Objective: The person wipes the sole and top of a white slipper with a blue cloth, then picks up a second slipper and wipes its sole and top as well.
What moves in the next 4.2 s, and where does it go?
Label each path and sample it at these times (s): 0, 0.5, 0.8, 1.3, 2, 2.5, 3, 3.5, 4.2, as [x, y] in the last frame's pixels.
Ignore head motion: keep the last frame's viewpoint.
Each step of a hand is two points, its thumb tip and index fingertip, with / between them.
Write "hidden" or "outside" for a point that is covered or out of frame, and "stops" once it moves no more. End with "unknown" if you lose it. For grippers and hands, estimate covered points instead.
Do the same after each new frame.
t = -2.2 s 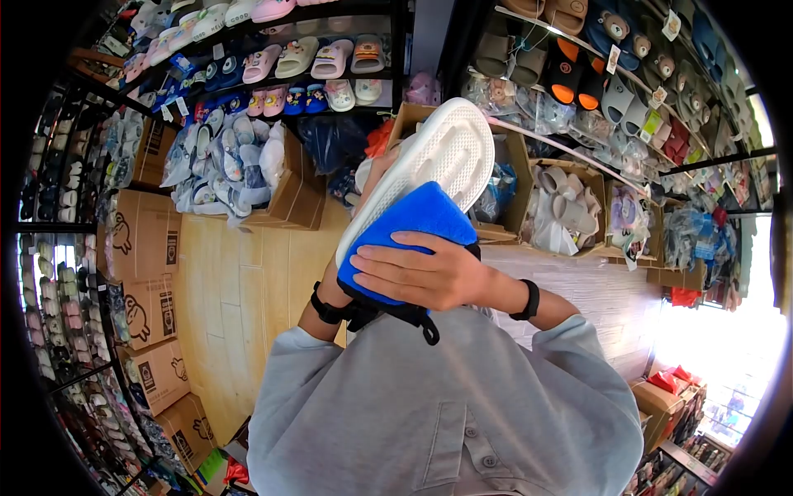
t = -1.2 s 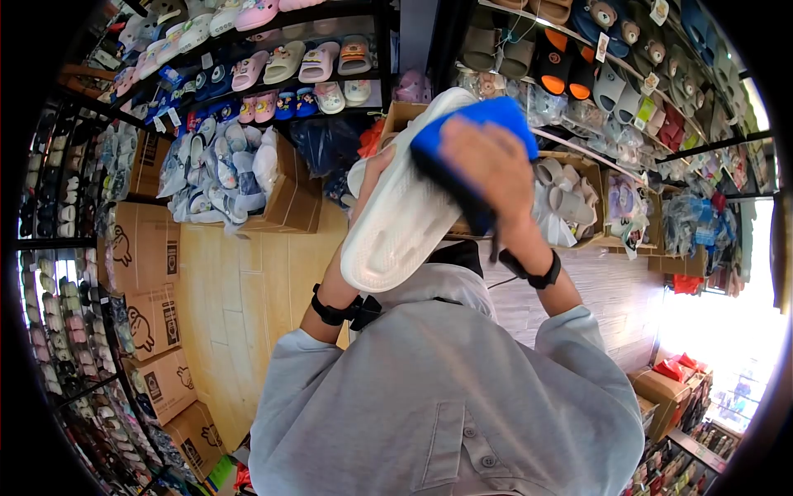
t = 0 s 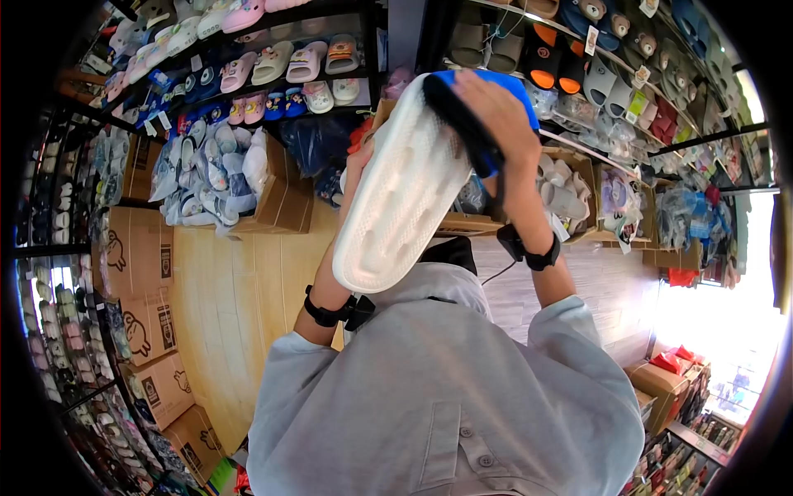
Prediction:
white slippers: [401, 186] [386, 174] [394, 203] [395, 174] [380, 161] [383, 188] [361, 155] [365, 184] [361, 170]
blue cloth with black trim: [483, 117] [394, 246] [480, 124] [386, 263] [390, 236] [468, 123] [368, 250] [454, 113] [410, 209]
left hand: [377, 141]/[416, 134] [350, 138]/[381, 122] [370, 153]/[409, 150] [379, 155]/[384, 121] [360, 142]/[362, 112] [354, 147]/[391, 146] [324, 133]/[345, 116] [305, 143]/[367, 137] [316, 139]/[347, 126]
right hand: [469, 127]/[456, 84] [394, 279]/[361, 273] [463, 146]/[446, 108] [384, 295]/[356, 291] [383, 264]/[355, 252] [455, 132]/[449, 95] [364, 276]/[339, 272] [450, 117]/[436, 80] [404, 236]/[380, 226]

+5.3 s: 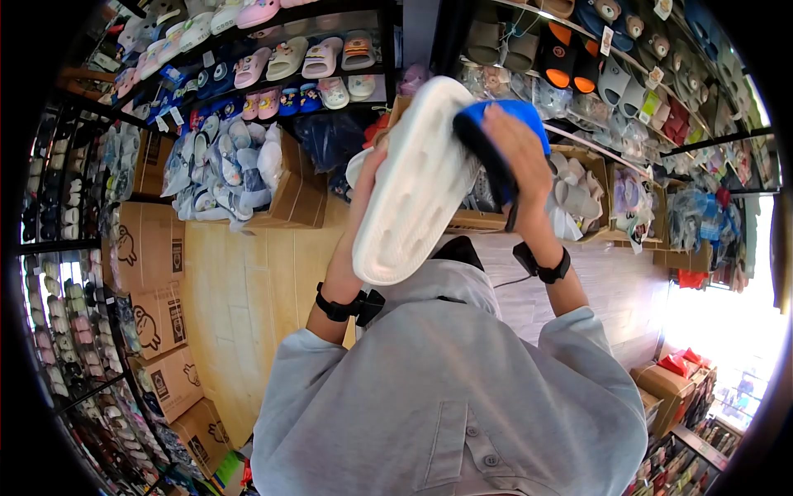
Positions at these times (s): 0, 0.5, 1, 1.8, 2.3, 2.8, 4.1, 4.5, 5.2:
white slippers: [415, 182] [424, 158] [439, 181] [412, 248] [395, 252] [389, 218] [388, 272] [380, 271] [385, 262]
blue cloth with black trim: [502, 144] [440, 250] [499, 107] [443, 162] [457, 227] [468, 265] [425, 212] [430, 298] [431, 264]
left hand: [388, 146]/[421, 139] [388, 124]/[421, 115] [399, 140]/[441, 136] [380, 238]/[381, 199] [342, 245]/[361, 209] [319, 218]/[356, 166] [335, 267]/[358, 236] [321, 278]/[349, 235] [356, 270]/[343, 240]
right hand: [492, 155]/[479, 123] [438, 270]/[414, 262] [487, 134]/[475, 90] [443, 186]/[412, 168] [467, 248]/[442, 249] [477, 292]/[457, 296] [436, 235]/[408, 233] [440, 324]/[417, 329] [437, 290]/[411, 292]

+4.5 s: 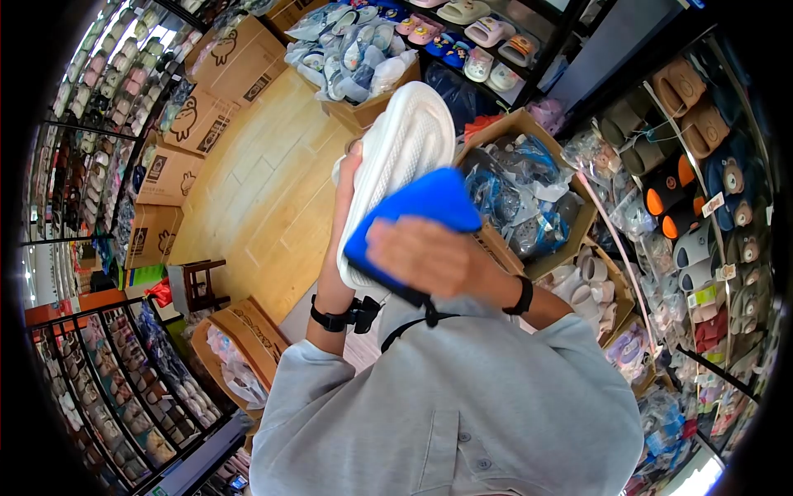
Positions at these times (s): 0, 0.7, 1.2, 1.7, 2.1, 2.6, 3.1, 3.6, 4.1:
white slippers: [394, 186] [404, 187] [396, 187] [404, 196] [384, 198] [394, 212] [383, 209] [391, 201] [409, 211]
blue cloth with black trim: [411, 231] [436, 203] [462, 200] [442, 203] [432, 235] [463, 184] [432, 248] [414, 282] [473, 194]
left hand: [349, 147]/[397, 144] [379, 171]/[390, 146] [358, 164]/[382, 146] [370, 155]/[411, 152] [345, 164]/[381, 147] [357, 170]/[405, 167] [341, 174]/[380, 160] [353, 159]/[396, 146] [401, 195]/[415, 168]
right hand: [400, 259]/[379, 242] [421, 229]/[402, 207] [455, 224]/[436, 207] [426, 233]/[406, 211] [427, 269]/[404, 260] [448, 198]/[429, 165] [425, 276]/[402, 263] [407, 310]/[384, 300] [449, 225]/[426, 197]

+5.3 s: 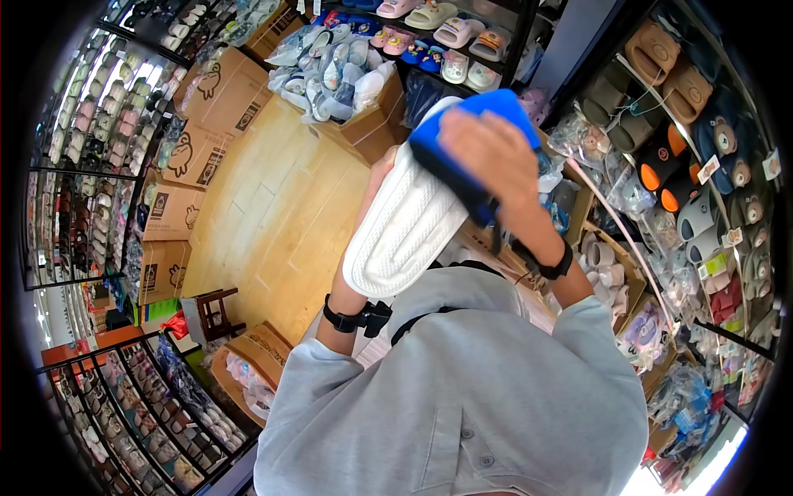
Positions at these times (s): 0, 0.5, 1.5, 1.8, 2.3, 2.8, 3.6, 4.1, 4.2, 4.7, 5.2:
white slippers: [408, 202] [425, 180] [429, 183] [406, 192] [348, 169] [286, 167] [238, 121] [214, 114] [210, 116] [221, 110] [257, 125]
blue cloth with black trim: [475, 149] [412, 264] [435, 219] [472, 137] [374, 205] [297, 134] [230, 66] [216, 141] [216, 108] [217, 131] [256, 58]
left hand: [388, 154]/[426, 153] [390, 151]/[423, 143] [383, 139]/[432, 138] [372, 144]/[422, 142] [309, 154]/[331, 137] [257, 163]/[279, 150] [218, 112]/[240, 102] [192, 119]/[214, 104] [187, 114]/[211, 101] [199, 116]/[222, 96] [226, 116]/[253, 107]
right hand: [462, 169]/[439, 139] [406, 296]/[377, 291] [429, 251]/[399, 237] [450, 159]/[430, 126] [377, 236]/[349, 233] [300, 157]/[277, 150] [229, 73]/[220, 68] [216, 155]/[205, 160] [217, 123]/[206, 125] [219, 148]/[202, 153] [255, 68]/[239, 64]

